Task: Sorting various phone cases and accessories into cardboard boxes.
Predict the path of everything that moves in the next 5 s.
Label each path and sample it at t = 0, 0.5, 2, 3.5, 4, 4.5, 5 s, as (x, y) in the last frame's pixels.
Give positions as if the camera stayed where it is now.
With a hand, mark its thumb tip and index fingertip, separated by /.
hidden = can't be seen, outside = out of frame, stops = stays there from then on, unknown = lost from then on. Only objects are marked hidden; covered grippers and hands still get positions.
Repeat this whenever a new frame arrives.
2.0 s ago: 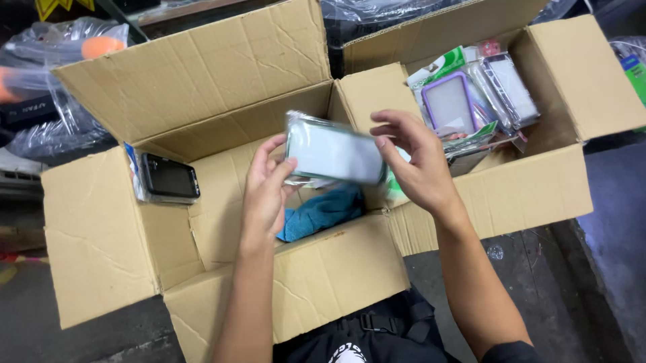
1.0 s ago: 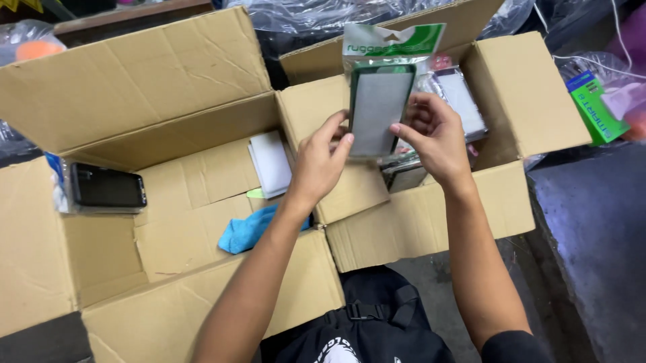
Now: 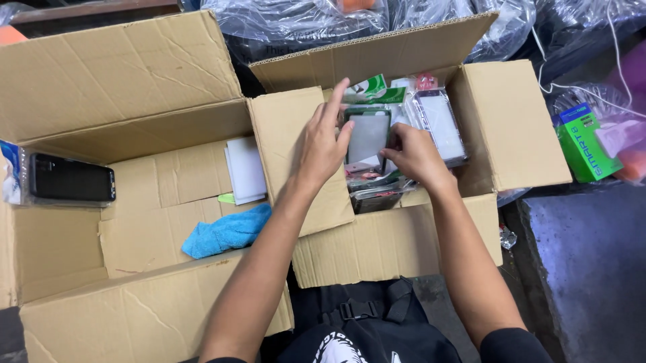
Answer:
green-rimmed phone case in green-header packet: (367, 137) (367, 144) (351, 147) stops
blue cloth: (226, 232) (226, 232) (212, 240) (169, 238) (135, 261) stops
black phone case: (72, 179) (72, 179) (72, 179) (76, 175) (122, 194) (144, 199) (164, 193)
clear bag with blue header: (42, 177) (42, 177) (42, 177) (55, 176) (101, 176) (122, 183) (146, 179)
clear orange-header packet with black case: hidden hidden hidden hidden (81, 178) (72, 195) (91, 190)
left hand: (351, 124)/(345, 79) (343, 134)/(354, 112) (215, 231)/(216, 227) (134, 197)/(106, 178) (147, 201)/(150, 195) (124, 191)/(131, 182) (102, 196)/(98, 184)
right hand: (383, 153)/(393, 145) (384, 161)/(392, 148) (233, 245)/(216, 202) (171, 252)/(180, 229) (160, 202)/(168, 183) (186, 201)/(193, 183) (192, 197)/(196, 180)

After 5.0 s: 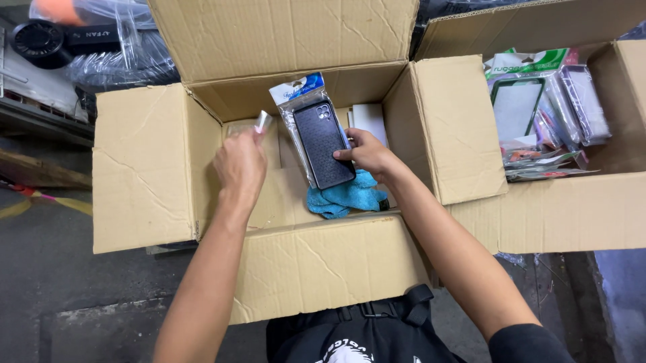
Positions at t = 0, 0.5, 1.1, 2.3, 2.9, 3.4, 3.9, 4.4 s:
blue cloth: (345, 197) (345, 197) (345, 197) (322, 212) (325, 206) (343, 203) stops
black phone case: (324, 144) (322, 138) (322, 161) (314, 156) (309, 151) (308, 157) (357, 123) (468, 119)
clear bag with blue header: (311, 127) (307, 112) (301, 141) (309, 147) (307, 143) (306, 147) (300, 152) (300, 152)
clear orange-header packet with black case: (248, 136) (274, 138) hidden hidden hidden hidden hidden hidden
left hand: (255, 144)/(251, 132) (276, 132)/(280, 127) (272, 114)/(293, 116) (300, 154)/(301, 146) (296, 149)/(284, 138) (289, 151)/(285, 147) (321, 120)/(313, 119) (422, 143)/(418, 122)
right hand: (335, 154)/(333, 139) (341, 149)/(330, 128) (343, 168)/(326, 151) (342, 223)/(328, 206) (335, 212)/(332, 199) (338, 178)/(338, 171) (359, 139)/(367, 130) (459, 135)/(464, 125)

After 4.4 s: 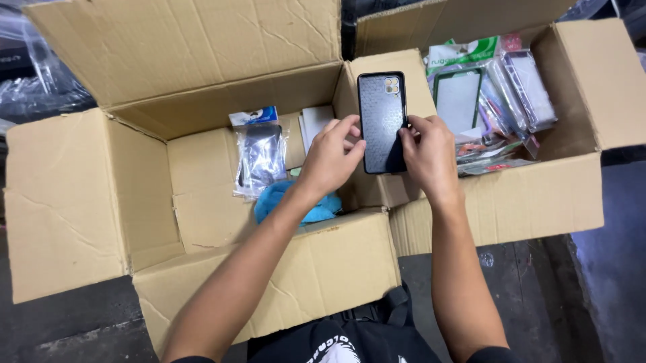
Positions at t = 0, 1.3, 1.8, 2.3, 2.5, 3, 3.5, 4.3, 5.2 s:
black phone case: (384, 122) (394, 131) (398, 129) (397, 127) (397, 126) (401, 124) (403, 124) (403, 128) (397, 125)
white insert card: (317, 124) (331, 133) (326, 136) (318, 117) (325, 105) (407, 115) (405, 124) (407, 128) (400, 125)
left hand: (364, 141)/(359, 119) (330, 153)/(318, 159) (310, 150)/(304, 148) (313, 144)/(313, 152) (325, 141)/(323, 138) (394, 146)/(386, 126) (401, 156)/(391, 140) (403, 125)/(396, 94) (287, 158)/(278, 157)
right hand: (403, 130)/(408, 119) (421, 135)/(423, 126) (421, 139)/(424, 126) (420, 144)/(422, 125) (419, 144)/(422, 124) (423, 142)/(423, 124) (424, 146)/(425, 124) (422, 152)/(421, 132) (408, 151)/(415, 128)

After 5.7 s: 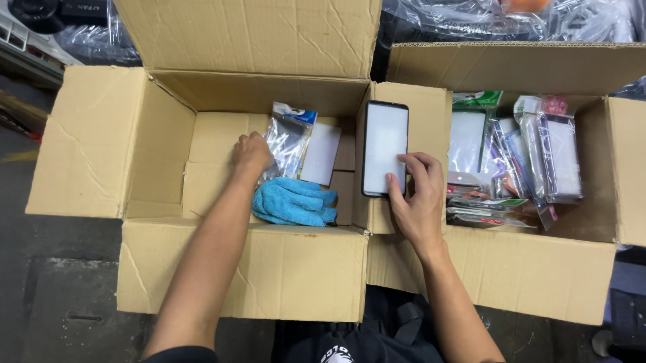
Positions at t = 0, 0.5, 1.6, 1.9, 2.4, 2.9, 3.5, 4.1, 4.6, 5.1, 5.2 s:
black phone case: (386, 149) (387, 147) (354, 134) (310, 138) (245, 168) (275, 161) (260, 154) stops
clear bag with blue header: (287, 143) (312, 128) (365, 138) (328, 135) (300, 113) (293, 123) (321, 91) (315, 97) (327, 102) (334, 108) (328, 113)
white insert card: (386, 149) (387, 147) (353, 134) (311, 138) (247, 167) (276, 161) (262, 153) stops
left hand: (264, 153)/(256, 141) (291, 140)/(283, 138) (340, 150)/(334, 148) (294, 155)/(299, 155) (236, 174)/(226, 152) (256, 162)/(263, 150) (306, 149)/(295, 149) (307, 152)/(303, 149) (300, 155)/(291, 155) (271, 147)/(266, 148) (260, 145)/(260, 144)
right hand: (391, 175)/(401, 157) (392, 174)/(401, 155) (392, 163)/(378, 155) (340, 167)/(342, 152) (307, 143)/(313, 137) (309, 145)/(316, 144) (318, 133)/(325, 132) (316, 142)/(323, 142) (319, 140)/(327, 144) (330, 130)/(330, 138) (329, 131)/(319, 145)

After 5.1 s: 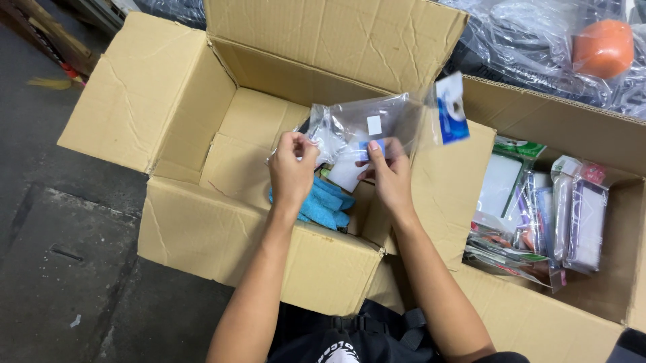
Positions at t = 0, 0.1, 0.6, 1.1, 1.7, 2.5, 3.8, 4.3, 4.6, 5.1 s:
clear bag with blue header: (384, 123) (377, 126) (338, 108) (333, 141) (329, 146) (332, 134) (328, 143) (323, 144) (321, 145) (323, 150)
left hand: (312, 144)/(306, 142) (303, 138)/(302, 137) (268, 131)/(266, 128) (304, 140)/(301, 140) (301, 141)/(296, 141) (324, 149)/(319, 142) (311, 148)/(307, 146) (311, 139)/(302, 137) (302, 141)/(299, 140) (301, 138)/(299, 136)
right hand: (374, 143)/(370, 150) (372, 143)/(358, 154) (364, 151)/(343, 184) (321, 185)/(337, 106) (330, 176)/(343, 122) (347, 163)/(352, 123) (350, 170)/(356, 135) (339, 179)/(350, 133) stops

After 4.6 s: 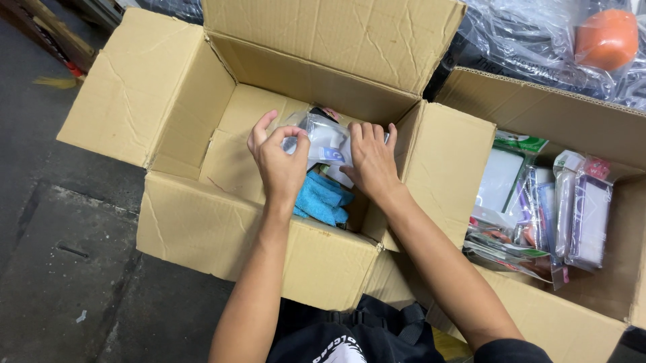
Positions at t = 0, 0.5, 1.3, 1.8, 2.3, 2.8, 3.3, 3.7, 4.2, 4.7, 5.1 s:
black phone case: (314, 141) (314, 141) (314, 141) (314, 141) (314, 141) (311, 149) (314, 149) (317, 147) (285, 126) (283, 123) (294, 123)
clear bag with blue header: (323, 139) (324, 143) (325, 135) (344, 120) (341, 130) (337, 125) (338, 127) (338, 127) (334, 138) (337, 149) (341, 148)
white insert card: (314, 141) (314, 141) (314, 141) (314, 141) (314, 141) (311, 149) (314, 149) (317, 147) (286, 128) (285, 126) (296, 124)
left hand: (303, 134)/(300, 133) (303, 132)/(301, 130) (286, 123)/(283, 116) (336, 160)/(317, 128) (341, 164)/(334, 152) (300, 152)/(286, 137) (301, 172)/(281, 144) (298, 162)/(286, 144) (265, 135)/(256, 122) (251, 114)/(243, 95) (259, 104)/(251, 88)
right hand: (343, 171)/(352, 127) (344, 175)/(348, 128) (332, 160)/(343, 114) (334, 142)/(362, 101) (331, 151)/(358, 107) (339, 154)/(356, 110) (343, 157)/(354, 114) (347, 156)/(356, 114) (343, 167)/(349, 125) (339, 172)/(341, 130) (337, 169)/(342, 132)

